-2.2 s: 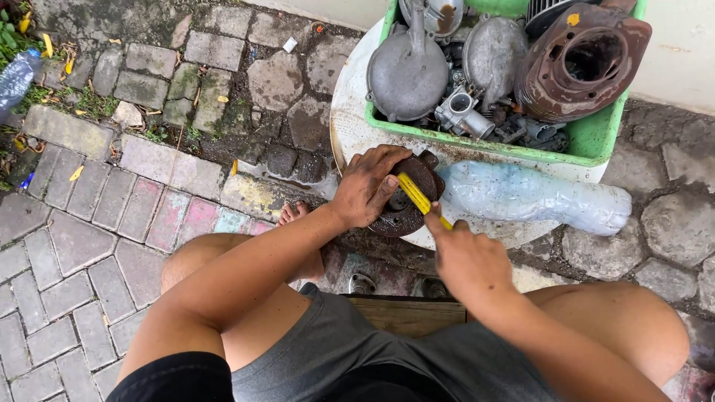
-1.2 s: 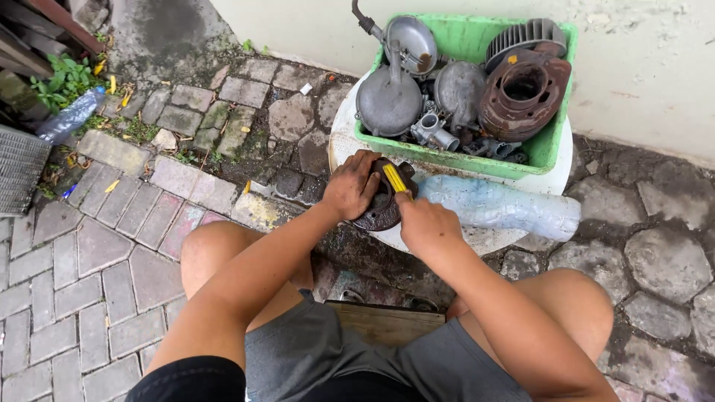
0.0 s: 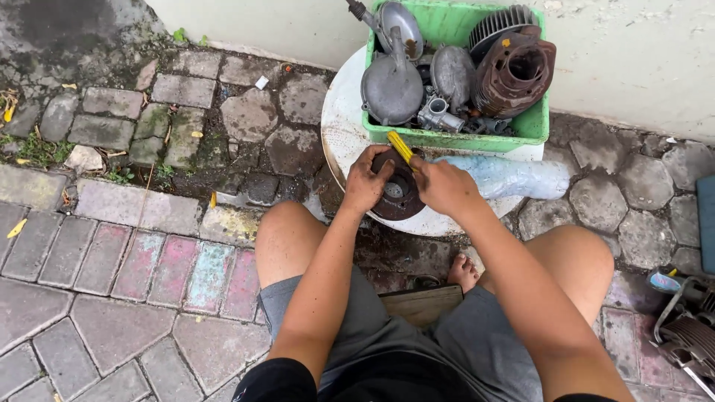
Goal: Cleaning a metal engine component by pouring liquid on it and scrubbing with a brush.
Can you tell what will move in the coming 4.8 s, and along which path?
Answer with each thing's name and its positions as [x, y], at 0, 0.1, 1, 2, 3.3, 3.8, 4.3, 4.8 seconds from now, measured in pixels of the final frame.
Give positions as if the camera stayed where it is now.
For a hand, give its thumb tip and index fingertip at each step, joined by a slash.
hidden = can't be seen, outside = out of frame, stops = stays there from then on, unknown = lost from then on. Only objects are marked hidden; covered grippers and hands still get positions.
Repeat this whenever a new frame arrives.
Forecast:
yellow wire brush: [406, 154] [411, 163] [424, 185] [420, 197] [422, 196] [426, 171] [426, 184] [425, 178]
left hand: [390, 162]/[389, 152] [390, 167]/[391, 156] [393, 165]/[389, 151] [402, 165]/[387, 152] stops
right hand: [418, 178]/[415, 171] [421, 178]/[418, 170] [423, 221]/[424, 202] [415, 239]/[417, 214] [420, 241]/[421, 211] [426, 213]/[427, 188] [429, 226]/[424, 203] [425, 222]/[425, 196]

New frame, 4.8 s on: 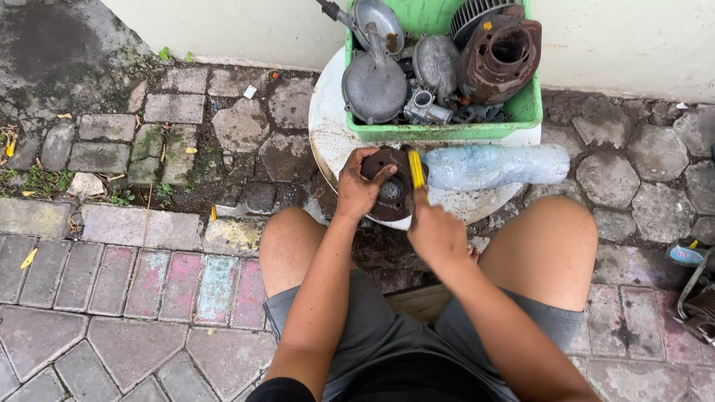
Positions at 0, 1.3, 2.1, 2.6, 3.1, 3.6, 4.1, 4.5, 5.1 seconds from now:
yellow wire brush: [418, 176] [420, 178] [426, 172] [423, 178] [402, 161] [409, 163] [404, 154] [408, 149] [426, 184]
left hand: [393, 165]/[379, 152] [396, 167]/[380, 153] [399, 167]/[382, 155] [398, 170]/[382, 154] [390, 182]/[375, 163] [387, 181]/[373, 164] stops
right hand: [421, 222]/[420, 195] [424, 213]/[427, 193] [432, 215]/[428, 190] [446, 207]/[432, 191] [426, 173]/[412, 164] [436, 173]/[428, 164] [431, 174]/[417, 166] [439, 176]/[425, 168] [446, 222]/[435, 197]

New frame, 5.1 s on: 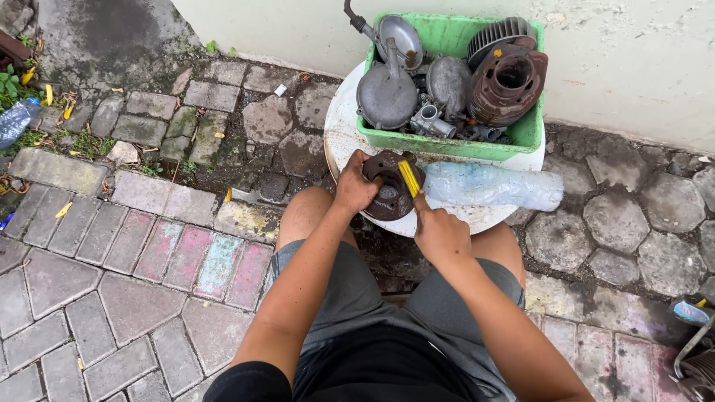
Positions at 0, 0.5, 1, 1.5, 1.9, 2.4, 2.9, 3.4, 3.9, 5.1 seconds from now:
yellow wire brush: [411, 184] [411, 170] [408, 182] [400, 198] [404, 189] [408, 179] [407, 186] [389, 159] [408, 166] [410, 146]
right hand: [423, 221]/[419, 198] [413, 208]/[415, 186] [408, 223]/[413, 197] [398, 239]/[403, 212] [402, 225]/[407, 205] [400, 223]/[405, 198] [404, 226]/[408, 204] [407, 172]/[397, 163] [425, 176]/[419, 168] [420, 146]/[416, 141]

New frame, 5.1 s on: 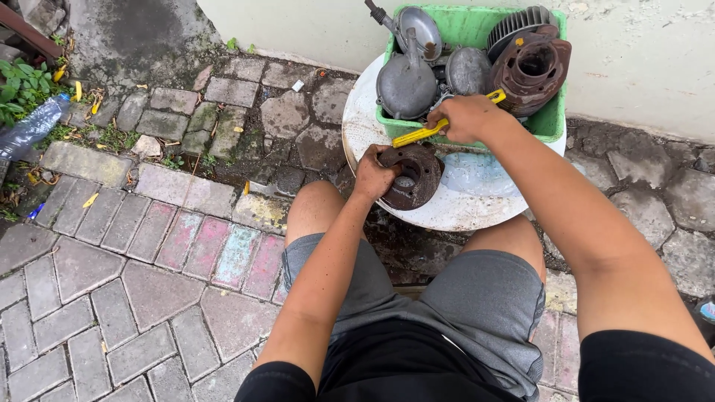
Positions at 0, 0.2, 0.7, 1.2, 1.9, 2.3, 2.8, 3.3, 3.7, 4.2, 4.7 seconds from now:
yellow wire brush: [430, 131] [412, 146] [430, 182] [427, 169] [425, 174] [428, 166] [405, 195] [439, 170] [439, 186] [452, 202] [435, 153]
left hand: [403, 168]/[391, 154] [405, 167]/[388, 151] [397, 166]/[386, 152] [399, 170]/[386, 156] [397, 170]/[385, 155] [398, 168]/[384, 154] [396, 167]/[385, 153] [396, 168]/[384, 154] [398, 168]/[384, 155] [398, 180]/[367, 159] [409, 165]/[409, 143]
right hand: [440, 131]/[436, 126] [435, 153]/[422, 142] [433, 223]/[433, 201] [424, 203]/[430, 186] [419, 202]/[426, 189] [421, 199]/[429, 182] [401, 231]/[407, 210] [433, 199]/[440, 185] [436, 208]/[439, 194] [452, 226]/[457, 201] [437, 179]/[440, 168]

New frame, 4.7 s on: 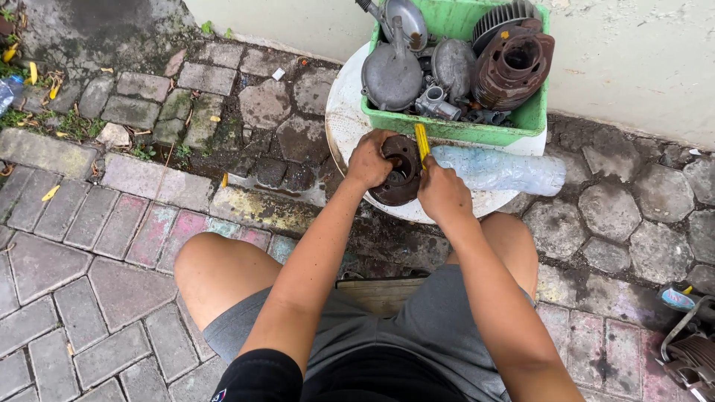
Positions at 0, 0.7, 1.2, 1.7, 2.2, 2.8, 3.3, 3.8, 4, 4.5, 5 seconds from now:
yellow wire brush: [423, 147] [426, 154] [423, 156] [396, 187] [397, 198] [379, 192] [374, 170] [425, 192] [404, 197] [446, 184] [442, 172]
left hand: [396, 159]/[396, 137] [397, 154]/[390, 132] [396, 155]/[390, 133] [391, 149]/[393, 137] [391, 154]/[392, 138] [386, 153]/[393, 136] [394, 154]/[389, 136] [393, 154]/[389, 140] [392, 151]/[391, 139] [426, 179]/[432, 165] [412, 175]/[412, 161]
right hand: [426, 173]/[428, 162] [425, 192]/[430, 170] [426, 183]/[426, 170] [421, 203]/[411, 190] [416, 216]/[408, 210] [403, 219]/[394, 209] [374, 192]/[373, 180] [443, 212]/[438, 202] [425, 211]/[415, 203] [446, 188]/[440, 173] [478, 172]/[480, 189]

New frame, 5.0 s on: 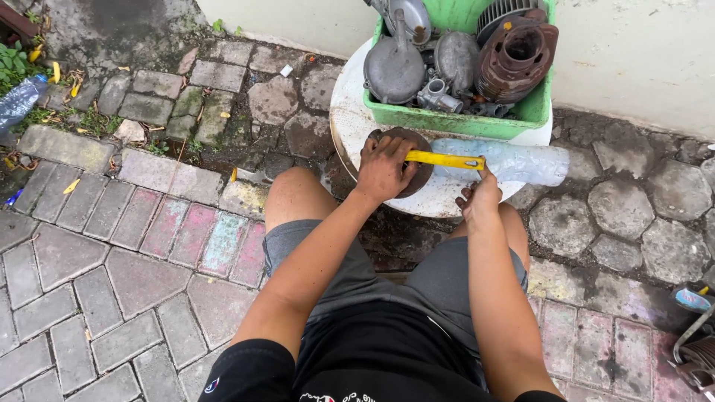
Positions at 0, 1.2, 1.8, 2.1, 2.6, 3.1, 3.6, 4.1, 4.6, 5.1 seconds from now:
yellow wire brush: [442, 160] [426, 136] [423, 130] [422, 129] [422, 128] [367, 135] [341, 117] stops
crumpled plastic bottle with blue cap: [502, 161] [549, 144] [540, 106] [542, 104] [555, 86] [499, 42] [444, 55] [454, 48] [507, 54] [500, 58]
left hand: [412, 162]/[412, 148] [398, 151]/[394, 138] [396, 152]/[392, 138] [396, 152]/[392, 138] [396, 152]/[391, 138] [370, 144]/[370, 137] [359, 146]/[355, 138] stops
right hand: [481, 163]/[483, 181] [523, 148]/[536, 160] [488, 137]/[514, 129] [491, 139]/[519, 128] [503, 120]/[531, 109] [463, 82]/[486, 65] [422, 98]/[432, 78] [425, 88]/[440, 69] [469, 95]/[486, 77] [466, 101]/[480, 82]

